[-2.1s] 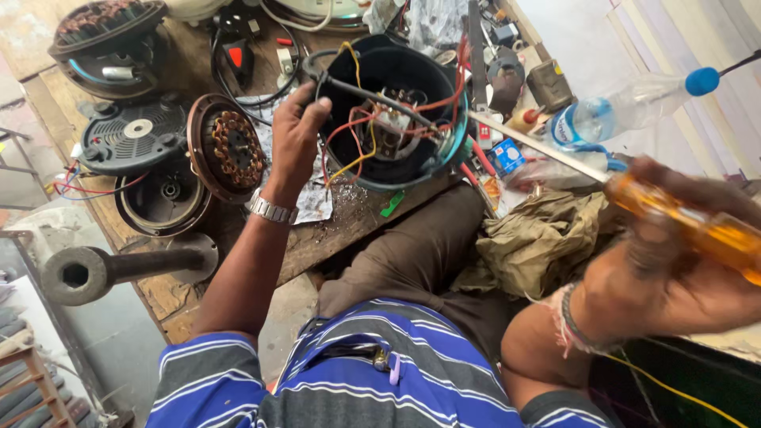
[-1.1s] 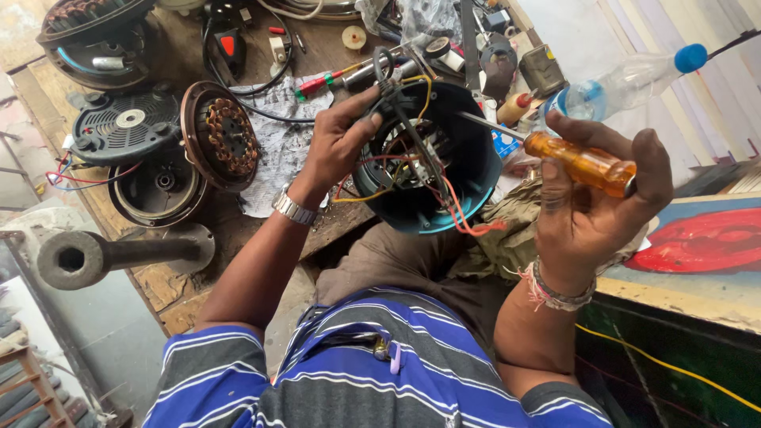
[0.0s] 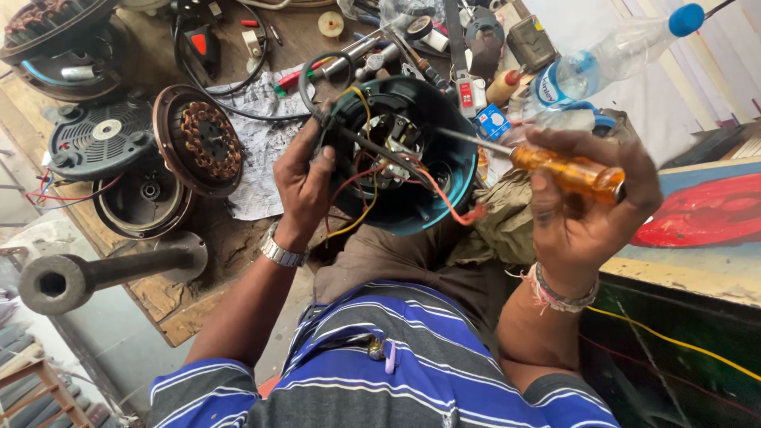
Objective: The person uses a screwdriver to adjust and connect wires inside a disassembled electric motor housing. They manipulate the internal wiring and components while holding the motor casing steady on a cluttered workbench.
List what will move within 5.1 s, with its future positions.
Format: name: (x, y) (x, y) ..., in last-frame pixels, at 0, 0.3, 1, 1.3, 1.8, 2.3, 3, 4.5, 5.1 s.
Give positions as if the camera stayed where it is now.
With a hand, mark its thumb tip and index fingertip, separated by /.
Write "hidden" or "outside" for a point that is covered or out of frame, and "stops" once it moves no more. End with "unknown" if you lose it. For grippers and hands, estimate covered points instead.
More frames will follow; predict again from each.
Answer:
orange-handled screwdriver: (530, 158) (517, 174) (509, 190) (495, 172) (488, 169) (486, 168) (474, 169) (479, 164) (481, 164)
left hand: (329, 149)/(321, 110) (337, 161)/(333, 121) (344, 161)/(338, 121) (341, 157)/(335, 118) (339, 155)/(331, 115) stops
right hand: (534, 178)/(621, 156) (521, 191)/(564, 173) (506, 200)/(554, 198) (487, 178)/(524, 173) (479, 174)/(511, 164) (478, 173)/(510, 166) (459, 190)/(469, 186) (471, 172)/(499, 155) (472, 169)/(505, 151)

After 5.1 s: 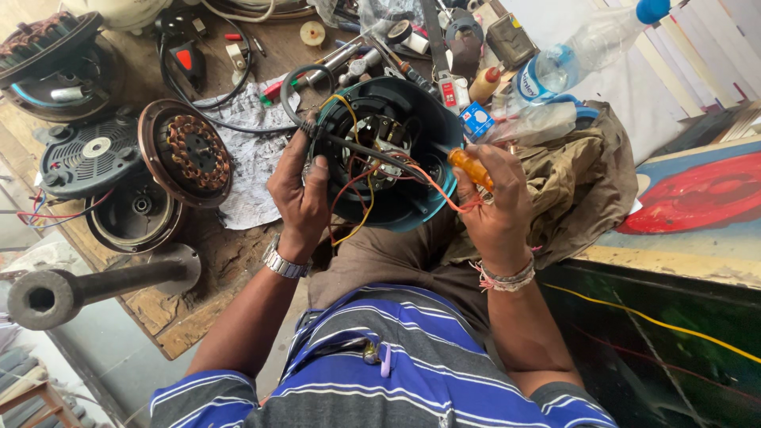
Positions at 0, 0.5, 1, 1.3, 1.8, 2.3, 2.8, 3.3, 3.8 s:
dark teal motor housing with wires: (388, 153) (385, 152) (386, 153) (386, 152) (385, 154) (362, 116) (339, 95) stops
orange-handled screwdriver: (461, 162) (461, 162) (458, 160) (458, 161) (457, 163) (440, 91) hidden hidden hidden
turquoise switch panel: hidden hidden hidden hidden hidden (429, 148) (416, 118) (408, 131) (406, 123)
left hand: (320, 158)/(308, 122) (316, 158)/(304, 122) (319, 159)/(305, 124) (318, 158)/(305, 124) (318, 160)/(306, 123) (289, 120)/(283, 94) (264, 89)/(266, 72) (264, 90)/(267, 73) (267, 84)/(270, 69)
right hand: (454, 167)/(483, 148) (456, 171)/(484, 153) (454, 170)/(474, 154) (456, 174)/(473, 158) (456, 175)/(472, 158) (427, 106)/(425, 63) (406, 3)/(387, 23) outside outside

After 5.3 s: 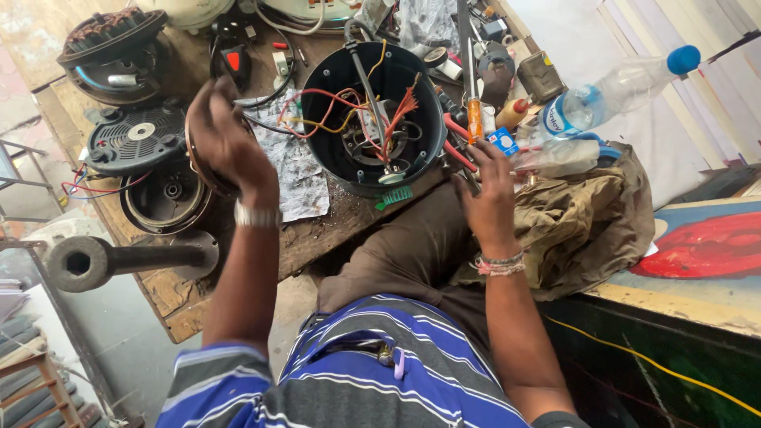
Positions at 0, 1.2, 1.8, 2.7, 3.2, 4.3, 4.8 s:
dark teal motor housing with wires: (376, 119) (378, 103) stops
turquoise switch panel: (394, 190) hidden hidden (322, 149) stops
left hand: (217, 100)/(215, 83) (346, 133)/(313, 86) (345, 139)/(315, 90) (346, 77)/(339, 70) (352, 76)/(342, 67) (340, 105)/(338, 62) (329, 150)/(316, 141)
right hand: (454, 176)/(470, 145) (395, 116)/(392, 94) (440, 143)/(430, 138) (444, 192)/(426, 181) (433, 197)/(420, 184) (434, 198)/(420, 170) (433, 197)/(408, 183)

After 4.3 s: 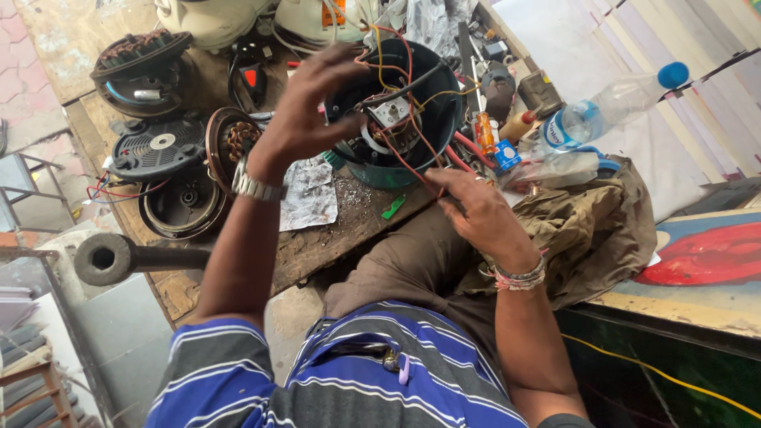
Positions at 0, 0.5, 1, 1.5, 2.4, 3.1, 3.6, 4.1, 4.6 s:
turquoise switch panel: (335, 155) (336, 155) (328, 145) (320, 143) (324, 133) (324, 136) (325, 138) (324, 145) (309, 161)
left hand: (356, 114)/(355, 75) (343, 157)/(332, 148) (346, 139)/(304, 110) (325, 148)/(313, 118) (336, 134)/(324, 107) (333, 132)/(322, 120) (333, 127)/(322, 114) (319, 124)/(326, 126) (298, 136)/(316, 139)
right hand: (441, 203)/(429, 176) (440, 203)/(417, 187) (432, 175)/(433, 163) (408, 135)/(405, 122) (364, 143)/(365, 138) (361, 139)/(362, 130) (360, 139)/(361, 130) (359, 136)/(361, 129) (354, 135)/(358, 128)

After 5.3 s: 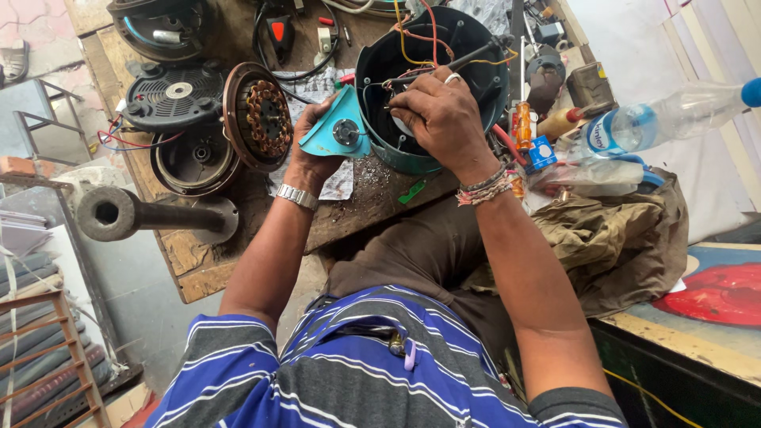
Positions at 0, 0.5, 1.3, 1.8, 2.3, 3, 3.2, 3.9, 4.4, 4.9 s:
turquoise switch panel: (338, 128) (337, 128) (349, 137) (346, 131) (344, 126) (353, 130) (355, 121) hidden hidden hidden
left hand: (324, 104)/(349, 88) (325, 103)/(348, 90) (323, 127)/(339, 113) (327, 117)/(325, 103) (333, 125)/(340, 115) (344, 131)/(344, 128) (352, 118)/(352, 119) (364, 114)/(365, 104) (365, 113)/(373, 104) (364, 117)/(367, 102)
right hand: (391, 114)/(395, 105) (392, 114)/(397, 103) (397, 114)/(399, 105) (395, 114)/(397, 105) (396, 113)/(399, 106) (396, 114)/(399, 106) (398, 118)/(399, 109) (404, 127)/(401, 121) (405, 129)/(402, 124) (401, 121)/(400, 128)

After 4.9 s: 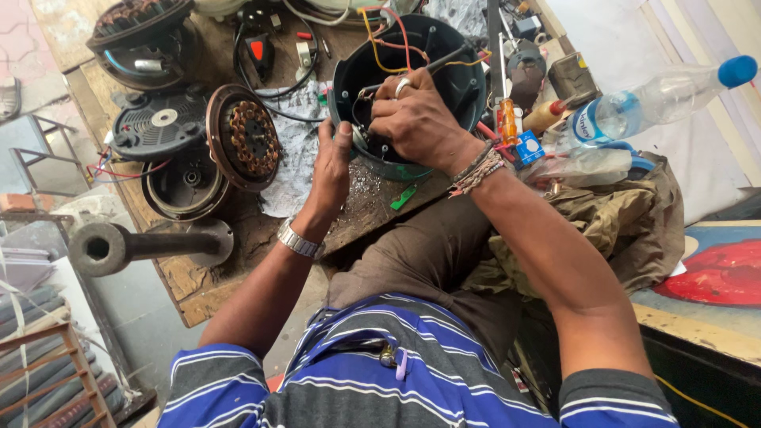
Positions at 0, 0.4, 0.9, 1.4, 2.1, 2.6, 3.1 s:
right hand: (380, 130)/(379, 137) (385, 129)/(383, 130) (387, 128)/(384, 121) (469, 55)/(454, 42) (384, 131)/(383, 128) (384, 136)/(383, 132) (382, 137)/(378, 134)

